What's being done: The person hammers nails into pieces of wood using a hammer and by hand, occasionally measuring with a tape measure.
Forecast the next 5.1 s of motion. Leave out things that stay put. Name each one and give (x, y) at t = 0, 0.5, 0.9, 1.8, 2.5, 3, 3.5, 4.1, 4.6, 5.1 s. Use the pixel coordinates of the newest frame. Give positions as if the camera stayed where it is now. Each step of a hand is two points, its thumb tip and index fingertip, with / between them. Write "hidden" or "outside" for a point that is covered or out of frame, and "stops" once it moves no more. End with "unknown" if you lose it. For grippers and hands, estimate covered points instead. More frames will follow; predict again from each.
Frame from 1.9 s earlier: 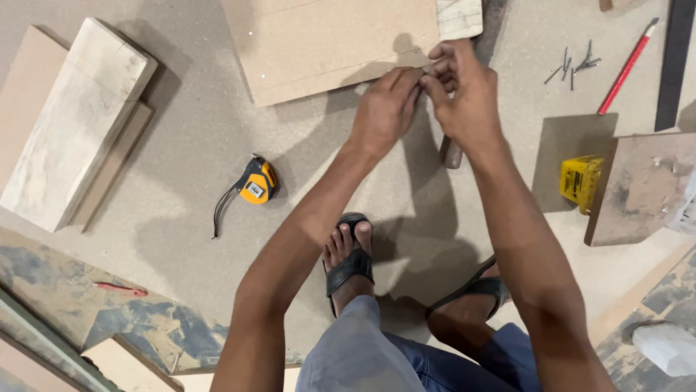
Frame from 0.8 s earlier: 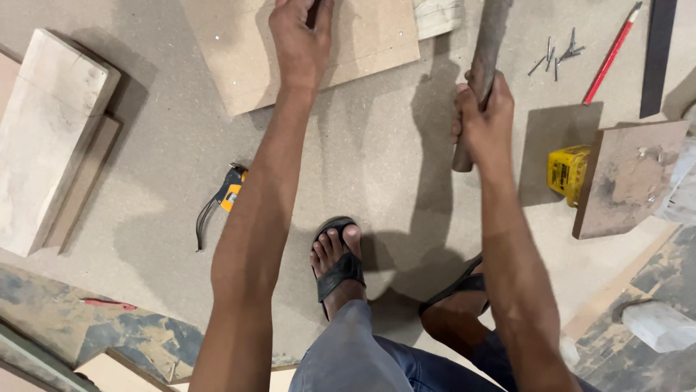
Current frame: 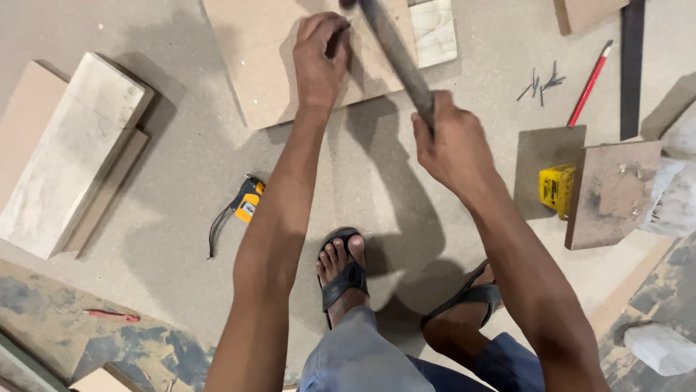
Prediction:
ball-peen hammer: (398, 60) (454, 35) (419, 30) (535, 50) (380, 60) (398, 35) (442, 50) (388, 61) (372, 66) (476, 104)
small steel nail: (349, 24) (328, 13) stops
left hand: (345, 33)/(343, 22) (316, 47)/(324, 5) (328, 64)/(331, 45) (321, 67)/(325, 41) (318, 73)/(325, 43) (321, 73)/(327, 48) (319, 70)/(322, 42) (318, 74)/(325, 45) (322, 67)/(322, 42) (410, 76)/(432, 60)
right hand: (416, 118)/(429, 109) (439, 121)/(462, 104) (431, 114)/(450, 104) (453, 128)/(457, 128) (396, 118)/(411, 109) (412, 115)/(426, 107) (416, 120)/(430, 113) (396, 118)/(406, 110) (383, 126)/(397, 115) (444, 123)/(442, 128)

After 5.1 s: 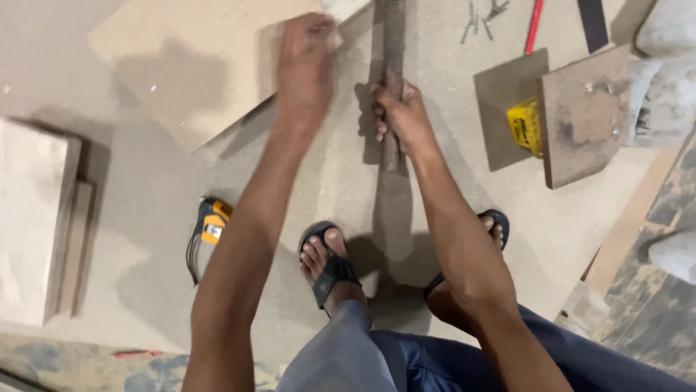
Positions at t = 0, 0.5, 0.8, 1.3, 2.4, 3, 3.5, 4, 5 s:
ball-peen hammer: (394, 60) (400, 47) (384, 54) (366, 43) (203, 44) (217, 68) outside outside (228, 42)
small steel nail: hidden hidden hidden (126, 76) (119, 79) (119, 80) (107, 73) stops
left hand: (321, 56)/(334, 31) (480, 15)/(492, 1) (384, 4)/outside (178, 54)/(171, 50) (182, 56)/(172, 49) (185, 58)/(176, 50) (213, 93)/(183, 74) (235, 101)/(185, 72) (215, 101)/(191, 68)
right hand: (375, 88)/(377, 94) (379, 103)/(385, 89) (368, 85)/(369, 91) (356, 82)/(362, 86) (265, 112)/(276, 93) (279, 114)/(292, 103) (264, 75)/(273, 57) (264, 93)/(268, 88) (293, 101)/(299, 78)

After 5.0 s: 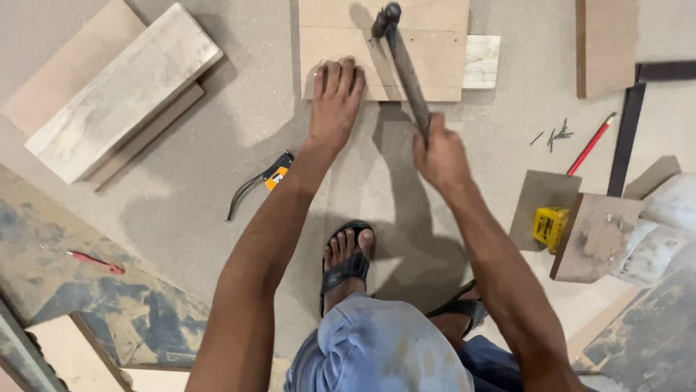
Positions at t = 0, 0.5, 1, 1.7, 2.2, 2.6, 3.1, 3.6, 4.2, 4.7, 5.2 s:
ball-peen hammer: (406, 74) (416, 69) (445, 56) (392, 73) (411, 77) (389, 89) (495, 161) (503, 168) (486, 162) (482, 149) (454, 138)
small steel nail: hidden hidden hidden hidden hidden hidden hidden hidden hidden (502, 77) (482, 71)
left hand: (350, 103)/(357, 73) (351, 101)/(357, 72) (352, 107)/(357, 74) (348, 104)/(354, 73) (344, 103)/(353, 73) (338, 108)/(349, 76) (458, 150)/(478, 128) (550, 189)/(562, 187) (524, 151)/(537, 133) (390, 97)/(392, 91) (393, 97)/(395, 89)
right hand: (419, 135)/(433, 124) (424, 132)/(434, 126) (427, 140)/(440, 134) (402, 139)/(417, 130) (413, 133)/(427, 130) (398, 145)/(411, 138) (471, 177)/(470, 175) (477, 188)/(476, 184) (464, 176)/(464, 176) (460, 163)/(459, 168) (444, 171)/(452, 171)

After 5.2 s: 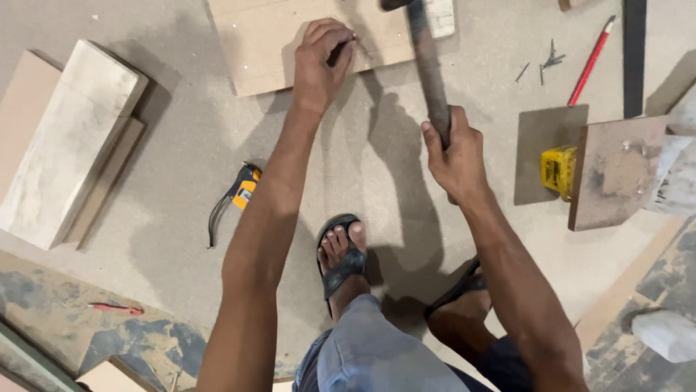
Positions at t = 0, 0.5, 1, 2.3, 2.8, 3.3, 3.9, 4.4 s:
ball-peen hammer: (430, 76) (401, 60) (400, 62) (589, 145) (404, 61) (390, 59) (427, 38) (540, 103)
small steel nail: (355, 38) (326, 30) (323, 38) (342, 67) (342, 67) (342, 67) (342, 67) hidden
left hand: (349, 41)/(348, 31) (345, 44)/(345, 34) (345, 48)/(346, 36) (325, 63)/(328, 31) stops
right hand: (425, 120)/(436, 116) (417, 126)/(432, 120) (414, 127)/(427, 125) (457, 136)/(458, 132) (408, 122)/(424, 107) (401, 120)/(416, 108) (421, 140)/(434, 124) (443, 136)/(442, 140)

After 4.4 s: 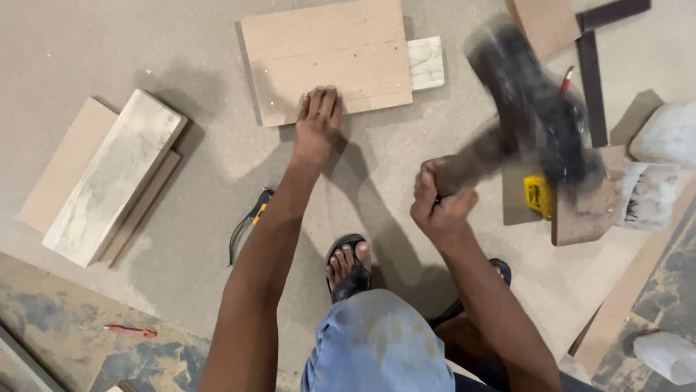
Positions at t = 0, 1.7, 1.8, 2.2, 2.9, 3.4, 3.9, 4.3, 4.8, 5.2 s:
ball-peen hammer: (500, 147) (463, 147) (453, 146) (446, 135) (394, 123) (358, 129) (358, 117) (351, 130) (348, 134) (502, 115)
small steel nail: hidden hidden hidden (324, 109) (310, 106) (314, 111) (314, 107) (313, 112) (312, 117) (326, 94)
right hand: (428, 173)/(428, 177) (434, 178)/(440, 171) (428, 178)/(433, 171) (434, 152)/(435, 156) (392, 166)/(398, 167) (382, 174)/(393, 165) (382, 169)/(394, 162) (377, 171)/(389, 163) (374, 175)/(385, 168) (414, 162)/(422, 154)

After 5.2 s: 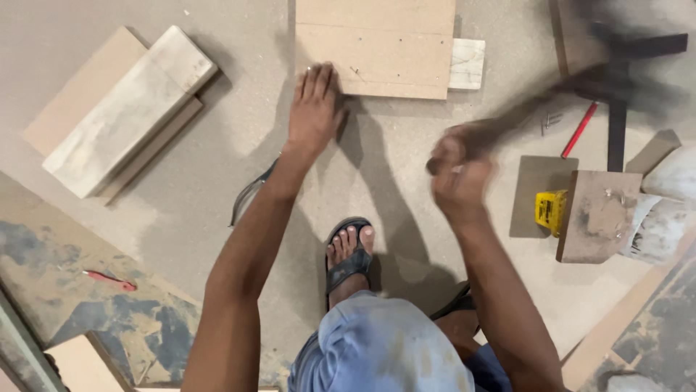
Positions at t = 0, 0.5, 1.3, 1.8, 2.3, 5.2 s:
ball-peen hammer: (533, 107) (550, 130) (569, 84) (583, 141) (486, 117) (473, 100)
tan MDF board with pencil lines: (374, 39) (374, 39) (374, 39) (374, 39) (374, 39) (363, 106)
pale wooden block: (467, 64) (467, 64) (467, 64) (467, 64) (467, 64) (342, 83)
left hand: (341, 109)/(332, 74) (330, 105)/(333, 71) (331, 104)/(333, 69) (328, 104)/(331, 67) (327, 107)/(334, 71) (312, 42)/(301, 46)
right hand: (438, 145)/(446, 139) (432, 144)/(434, 147) (450, 149)/(454, 149) (438, 151)/(451, 140) (419, 157)/(426, 150) (428, 117)/(440, 103)

